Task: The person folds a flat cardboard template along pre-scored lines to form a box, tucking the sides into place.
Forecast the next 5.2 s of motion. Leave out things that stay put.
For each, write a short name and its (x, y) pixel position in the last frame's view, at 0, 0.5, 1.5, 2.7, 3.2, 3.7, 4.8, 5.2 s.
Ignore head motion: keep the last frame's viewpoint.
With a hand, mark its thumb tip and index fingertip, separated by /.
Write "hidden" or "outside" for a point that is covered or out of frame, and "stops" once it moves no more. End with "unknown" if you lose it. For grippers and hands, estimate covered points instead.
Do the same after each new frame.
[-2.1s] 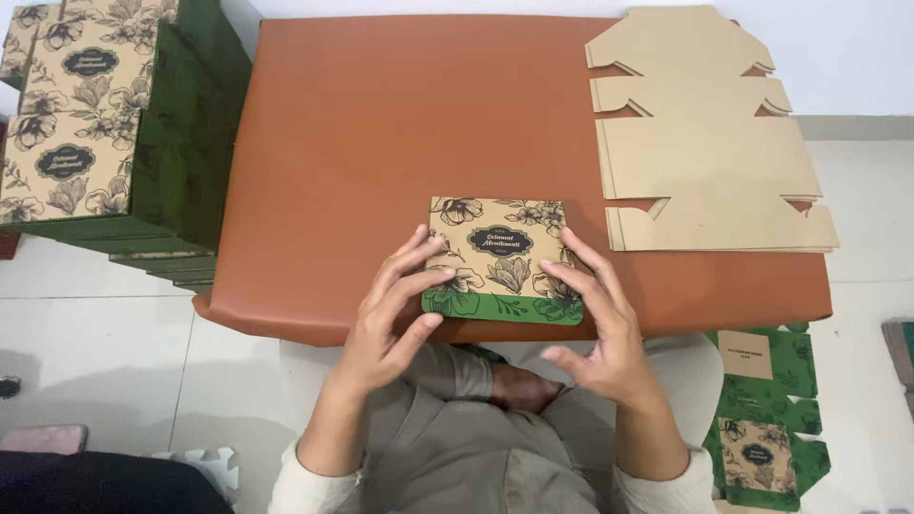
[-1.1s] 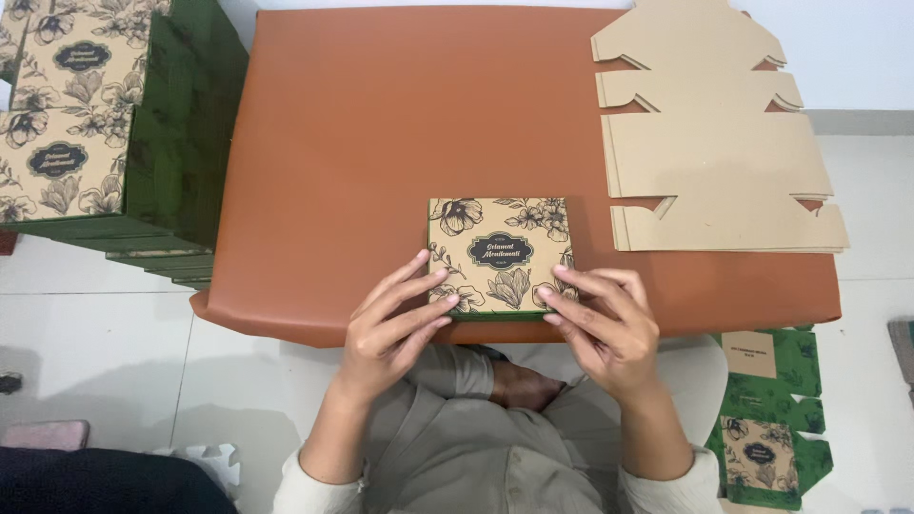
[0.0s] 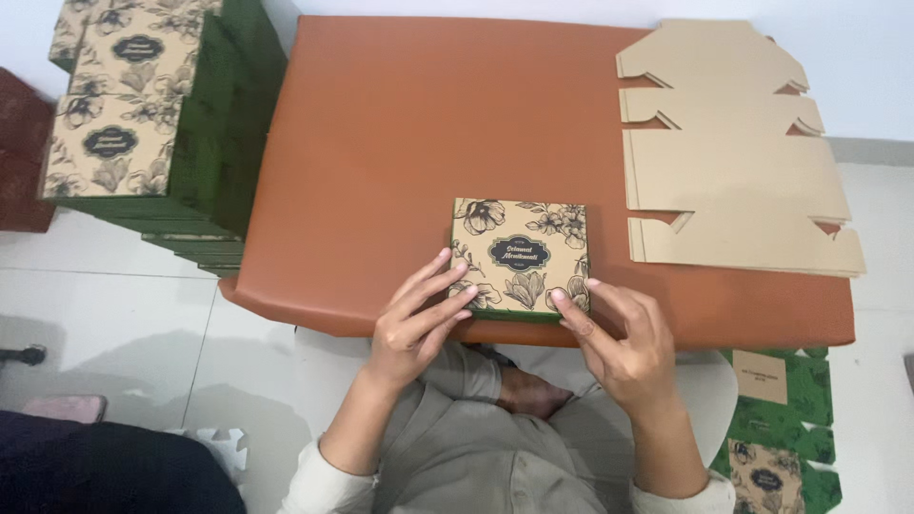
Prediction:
assembled green floral box: (518, 257) (521, 256) outside outside outside stops
flat die-cut cardboard box template: (731, 157) (731, 157) (731, 157) (731, 157) (731, 157) (731, 157) (731, 166) (578, 206)
left hand: (471, 307)/(477, 292) (479, 325)/(501, 307) outside outside/(19, 49) outside (97, 166)/(104, 95) (524, 284)/(534, 242) (492, 292)/(513, 274)
right hand: (566, 315)/(557, 302) (544, 324)/(549, 292) (419, 326)/(415, 304) (474, 276)/(480, 250) (479, 281)/(480, 253) (669, 305)/(707, 250) (709, 252)/(706, 242) (523, 308)/(511, 292)

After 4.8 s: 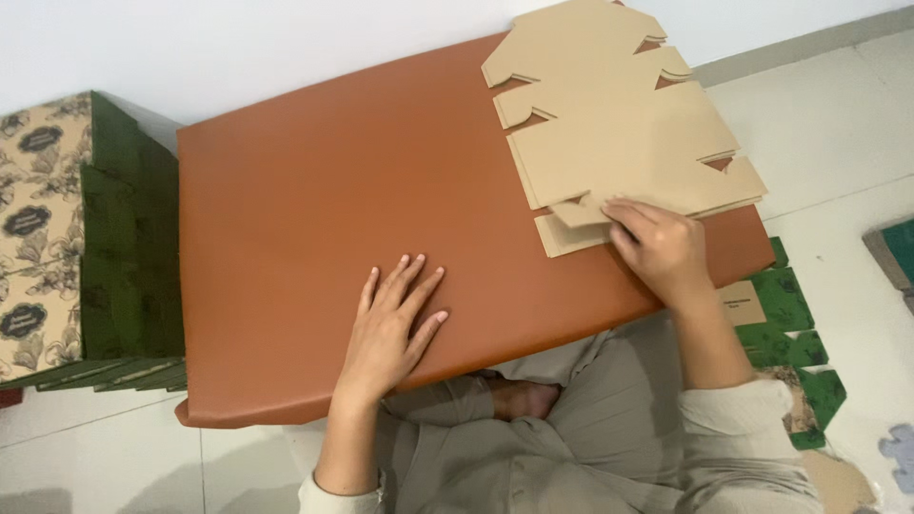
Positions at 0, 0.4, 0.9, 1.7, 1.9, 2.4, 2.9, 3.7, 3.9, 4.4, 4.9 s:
flat die-cut cardboard box template: (614, 128) (481, 217) (417, 255) (410, 227) (410, 241) (410, 241) (418, 254) (424, 251) (427, 253) (422, 260) (421, 261)
left hand: (445, 314)/(443, 271) (412, 335)/(424, 313) (383, 392)/(397, 356) (386, 350)/(390, 312) (410, 377)/(411, 352) (378, 380)/(383, 357) (402, 395)/(388, 339) (341, 331)/(331, 338) (344, 328)/(322, 336) (405, 338)/(372, 303) (390, 341)/(373, 293)
right hand: (608, 223)/(602, 214) (439, 345)/(425, 332) (471, 355)/(456, 342) (467, 310)/(448, 268) (425, 372)/(403, 352) (494, 335)/(485, 307) (463, 375)/(433, 324) (447, 261)/(440, 255) (443, 256)/(427, 243) (408, 330)/(407, 278) (489, 305)/(460, 264)

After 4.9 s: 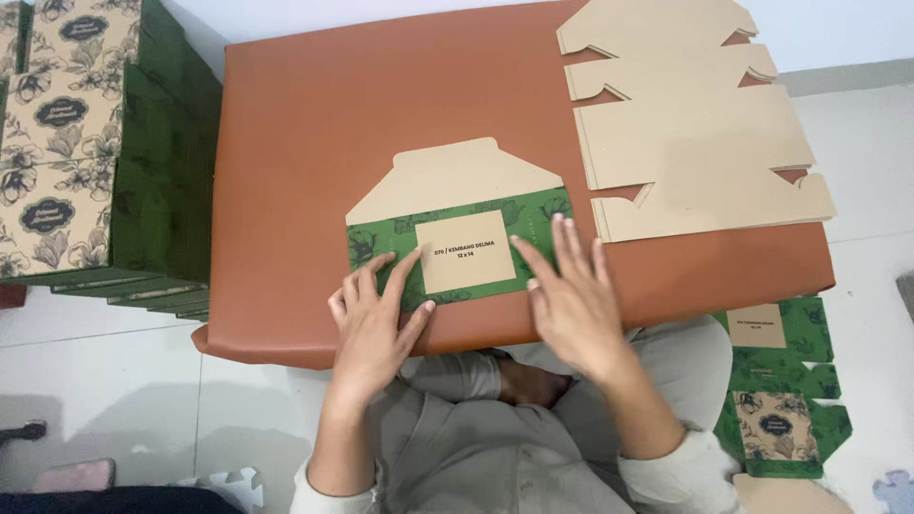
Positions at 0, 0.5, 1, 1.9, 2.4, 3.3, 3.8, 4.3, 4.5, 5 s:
flat die-cut cardboard box template: (460, 231) (460, 233) (463, 315) (463, 314) (432, 298) (414, 255) (415, 250) (420, 247) (414, 250) (402, 189)
left hand: (431, 304)/(420, 253) (395, 313)/(413, 257) (463, 402)/(459, 359) (419, 370)/(379, 295) (391, 303)/(401, 306) (363, 329)/(357, 354) (419, 352)/(437, 322) (403, 357)/(409, 322) (407, 328)/(380, 288) (348, 221)/(337, 195)
right hand: (536, 285)/(514, 238) (482, 262)/(475, 194) (493, 336)/(492, 290) (513, 366)/(498, 350) (503, 389)/(494, 390) (500, 261)/(502, 247) (480, 265)/(471, 247) (507, 313)/(502, 276) (494, 280)/(493, 255) (473, 176)/(472, 161)

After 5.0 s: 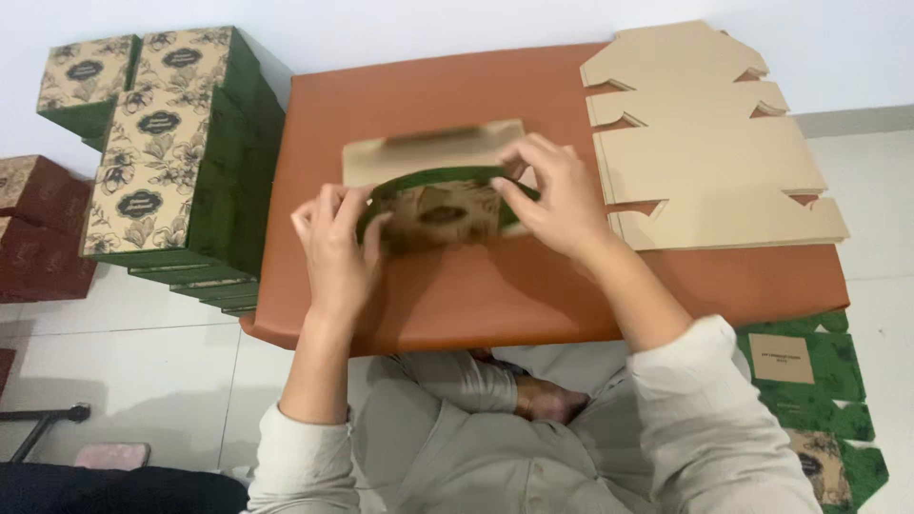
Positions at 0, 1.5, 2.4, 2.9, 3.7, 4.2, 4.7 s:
flat die-cut cardboard box template: (436, 193) (455, 199) (456, 215) (464, 223) (458, 222) (457, 218) (460, 213)
left hand: (386, 220)/(379, 196) (448, 298)/(424, 288) (437, 323)/(436, 324) (361, 313)/(372, 306) (424, 331)/(403, 317) (416, 328)/(403, 313) (431, 315)/(416, 310)
right hand: (498, 184)/(497, 170) (453, 287)/(458, 259) (494, 339)/(494, 315) (477, 339)/(470, 332) (450, 289)/(437, 256) (422, 317)/(428, 248) (475, 265)/(463, 238)

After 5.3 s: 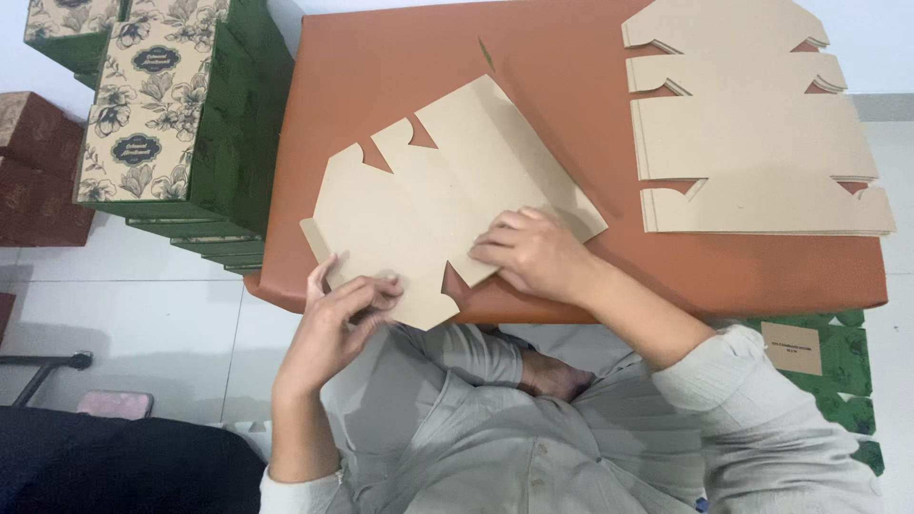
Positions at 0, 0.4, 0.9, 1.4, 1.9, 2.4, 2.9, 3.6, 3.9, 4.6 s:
flat die-cut cardboard box template: (446, 200) (444, 195) (443, 191) (457, 184) (470, 175) (467, 190) (462, 181) (460, 179) (459, 183) (452, 207)
left hand: (397, 315)/(392, 309) (448, 288)/(451, 257) (445, 283)/(452, 264) (459, 263)/(433, 219) (389, 223)/(410, 215) (434, 315)/(434, 264) (474, 241)/(445, 246) (471, 246)/(449, 234) (459, 244)/(462, 240) (515, 297)/(537, 281)
right hand: (486, 259)/(477, 256) (468, 226)/(473, 223) (461, 246)/(464, 182) (550, 189)/(530, 158) (532, 279)/(533, 200) (556, 257)/(539, 255) (545, 231)/(552, 176) (560, 243)/(572, 187) (583, 330)/(577, 256) (589, 269)/(600, 276)

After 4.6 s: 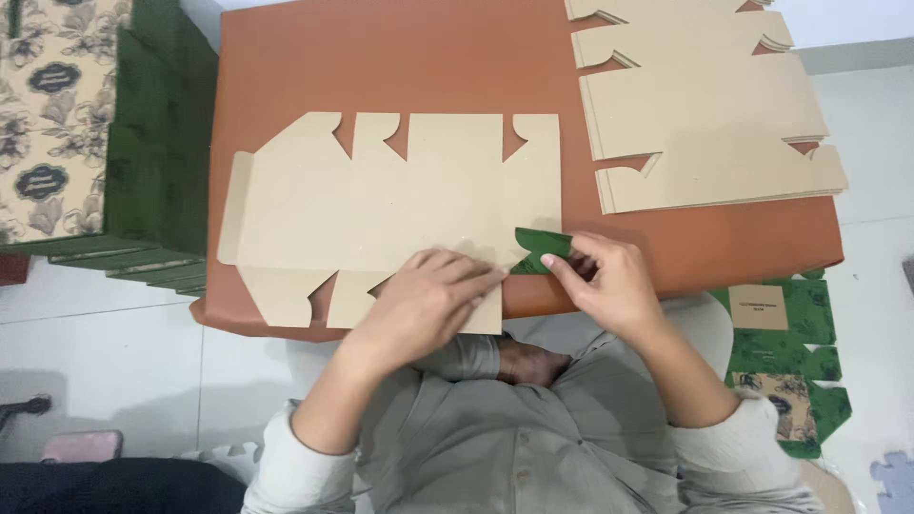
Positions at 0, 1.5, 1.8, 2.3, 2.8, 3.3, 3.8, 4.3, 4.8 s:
flat die-cut cardboard box template: (404, 214) (539, 286) (498, 231) (395, 45) (522, 208) (521, 190) (520, 192) (521, 185) (513, 209)
left hand: (477, 302)/(500, 283) (490, 423)/(528, 424) (321, 289)/(339, 298) (163, 300)/(65, 295) (441, 327)/(443, 266) (435, 263)/(413, 263) (431, 260)/(410, 250) (451, 263)/(418, 196) (424, 316)/(448, 290)
right hand: (552, 263)/(564, 268) (669, 298)/(685, 165) (575, 284)/(559, 243) outside/(484, 4) (475, 290)/(467, 273) (502, 249)/(498, 221) (441, 256)/(473, 183) (544, 300)/(546, 217) (546, 269)/(538, 266)

